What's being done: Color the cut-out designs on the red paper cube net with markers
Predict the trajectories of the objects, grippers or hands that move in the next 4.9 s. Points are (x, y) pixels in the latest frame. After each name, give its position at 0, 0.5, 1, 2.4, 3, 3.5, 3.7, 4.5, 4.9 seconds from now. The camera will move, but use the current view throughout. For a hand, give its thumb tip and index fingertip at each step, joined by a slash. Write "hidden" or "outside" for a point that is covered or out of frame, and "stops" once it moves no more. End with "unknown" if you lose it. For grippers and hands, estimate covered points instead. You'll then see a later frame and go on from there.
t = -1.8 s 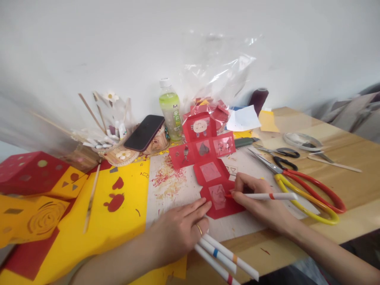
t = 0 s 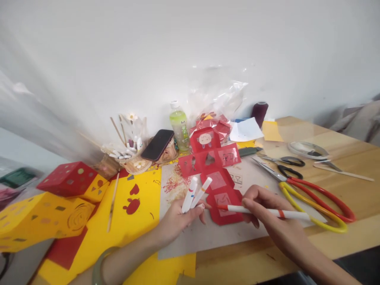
white marker with red band: (266, 211) (245, 205) (217, 188) hidden hidden hidden hidden hidden hidden
white marker with green band: hidden hidden hidden hidden hidden (132, 141) (131, 140) (181, 159) (201, 175)
bunch of white markers: (194, 196) (197, 202) (188, 192) (171, 181) (172, 181) (172, 182) (172, 182) (171, 184) (179, 187)
left hand: (205, 204)/(209, 211) (208, 214)/(206, 225) (199, 203)/(200, 213) (172, 179)/(189, 187) (176, 180)/(190, 189) (176, 179)/(190, 189) (174, 180)/(191, 189) (182, 180)/(192, 180) (193, 194)/(193, 200)
right hand: (242, 197)/(249, 212) (219, 194)/(231, 210) (201, 181)/(208, 198) (125, 135)/(126, 130) (135, 142)/(135, 138) (130, 142)/(131, 140) (128, 135)/(133, 137) (176, 135)/(184, 132) (183, 179)/(189, 186)

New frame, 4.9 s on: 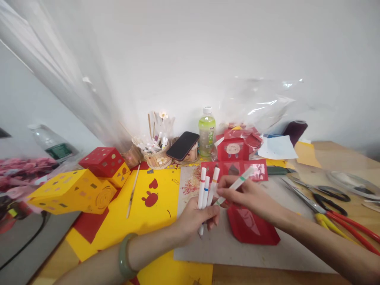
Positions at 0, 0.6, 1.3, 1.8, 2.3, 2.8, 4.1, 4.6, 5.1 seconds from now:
red paper cube net: (236, 173) (236, 173) (236, 173) (236, 173) (236, 173) (236, 173) (236, 173) (227, 190) (227, 190)
white marker with green band: (235, 186) (353, 206) (282, 229) (283, 229) (283, 229) (283, 229) (308, 230) (333, 253) (318, 271)
bunch of white markers: (206, 192) (231, 219) (249, 283) (249, 282) (249, 283) (249, 283) (248, 284) outside outside
left hand: (223, 204)/(218, 210) (233, 230)/(236, 243) (231, 248)/(232, 242) (232, 249)/(231, 242) (232, 248)/(231, 243) (231, 248)/(231, 242) (232, 249)/(232, 243) (244, 268)/(244, 265) (245, 268)/(246, 265)
right hand: (215, 185)/(218, 194) (291, 187)/(296, 202) (250, 216)/(261, 226) (251, 216)/(262, 226) (250, 216)/(262, 226) (250, 217)/(263, 228) (266, 216)/(277, 224) (279, 226)/(295, 239) (272, 243)/(286, 257)

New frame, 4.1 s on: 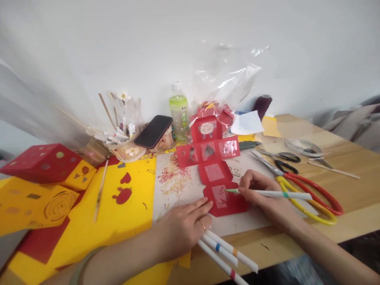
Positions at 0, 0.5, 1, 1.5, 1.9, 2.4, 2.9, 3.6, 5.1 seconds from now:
red paper cube net: (211, 162) (204, 170) stops
white marker with green band: (271, 193) (290, 207) (278, 225) (284, 221) (284, 222) (281, 220) (279, 218) (274, 204) (276, 205)
bunch of white markers: (223, 251) (228, 272) (228, 273) (228, 273) (228, 273) (228, 273) (228, 273) (228, 273) (225, 271)
left hand: (208, 224)/(209, 218) (219, 239)/(220, 234) stops
right hand: (238, 188)/(247, 193) (248, 195)/(261, 203) (243, 210)/(254, 219) (246, 204)/(257, 213) (246, 206)/(257, 216) (245, 204)/(254, 212) (245, 202)/(255, 211) (240, 193)/(250, 201) (242, 197)/(254, 203)

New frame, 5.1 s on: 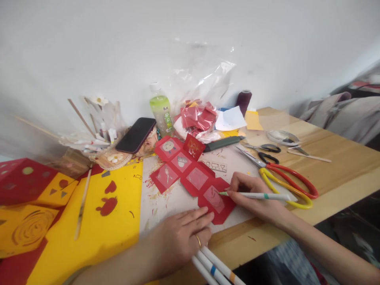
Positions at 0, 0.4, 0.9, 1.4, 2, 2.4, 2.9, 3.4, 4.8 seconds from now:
white marker with green band: (257, 196) (264, 190) (248, 194) (246, 195) (249, 192) (246, 189) (247, 192) (248, 187) (251, 195)
bunch of white markers: (213, 268) (212, 267) (212, 266) (212, 267) (213, 269) (214, 269) (214, 269) (214, 270) (174, 189)
left hand: (207, 238)/(210, 232) (207, 237)/(210, 231) (206, 237)/(210, 231) (207, 238)/(209, 232) (207, 237)/(209, 232) (206, 237)/(209, 232) (206, 237)/(209, 232) (207, 238)/(209, 232) (191, 200)/(193, 202)
right hand: (227, 191)/(238, 197) (232, 181)/(243, 190) (219, 192)/(233, 197) (219, 194)/(232, 199) (222, 190)/(235, 195) (219, 185)/(231, 192) (218, 189)/(232, 196) (220, 185)/(232, 190) (238, 180)/(244, 198)

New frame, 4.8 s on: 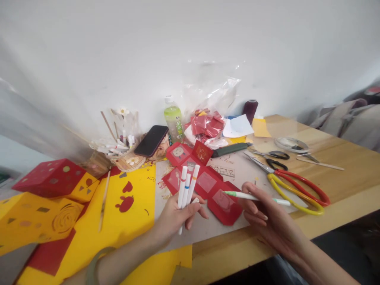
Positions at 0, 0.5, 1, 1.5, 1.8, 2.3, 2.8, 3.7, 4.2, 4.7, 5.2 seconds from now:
white marker with green band: (258, 198) (288, 134) (246, 129) (252, 123) (255, 122) (249, 124) (245, 123) (265, 118) (266, 120) (266, 113) (262, 121)
right hand: (245, 184)/(251, 200) (259, 132)/(263, 139) (233, 128)/(232, 125) (237, 126)/(237, 123) (238, 127)/(238, 124) (234, 129)/(234, 126) (234, 124)/(234, 121) (247, 123)/(248, 122) (249, 125)/(249, 124) (249, 114)/(249, 117) (248, 122)/(252, 128)

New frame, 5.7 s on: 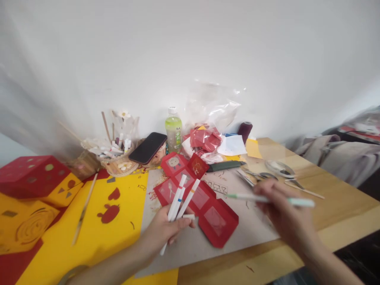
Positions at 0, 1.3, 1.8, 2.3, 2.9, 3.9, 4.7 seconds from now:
red paper cube net: (192, 188) (192, 188) (192, 188) (192, 188) (192, 188) (255, 141) (232, 170)
white marker with green band: (273, 199) (228, 240) (218, 212) (204, 205) (179, 187) (169, 186) (168, 186)
bunch of white markers: (180, 202) (184, 214) (177, 200) (170, 201) (167, 192) (155, 194) (156, 192)
left hand: (193, 216)/(191, 216) (197, 231)/(191, 235) (190, 211)/(189, 217) (181, 200)/(191, 204) (176, 197)/(180, 202) (168, 199)/(169, 204) (170, 199)/(168, 199)
right hand: (261, 184)/(261, 197) (216, 226)/(220, 251) (231, 216)/(227, 210) (215, 184)/(212, 189) (212, 183)/(219, 190) (253, 158)/(249, 169) (238, 191)/(229, 193)

